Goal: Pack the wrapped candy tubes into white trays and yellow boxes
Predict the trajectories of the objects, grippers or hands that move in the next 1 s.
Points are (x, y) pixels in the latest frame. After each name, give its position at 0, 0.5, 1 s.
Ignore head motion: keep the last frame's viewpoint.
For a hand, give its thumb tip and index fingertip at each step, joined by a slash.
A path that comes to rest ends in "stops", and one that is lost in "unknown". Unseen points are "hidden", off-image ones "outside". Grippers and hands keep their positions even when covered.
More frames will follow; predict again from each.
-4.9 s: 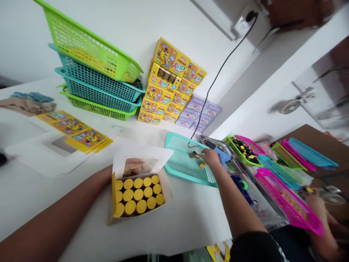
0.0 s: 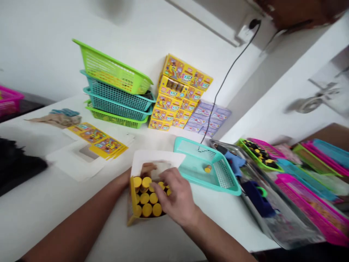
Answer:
yellow-capped candy tube: (208, 169) (209, 172) (165, 190)
left hand: (156, 163)/(155, 167) (157, 167)/(157, 170) (157, 170)/(154, 170)
right hand: (158, 183)/(159, 177) (204, 169)/(205, 165) (165, 194)/(157, 186)

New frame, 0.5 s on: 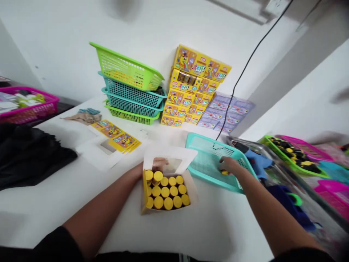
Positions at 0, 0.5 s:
yellow-capped candy tube: (225, 171) (173, 183)
right hand: (218, 167)/(220, 163) (175, 189)/(167, 180)

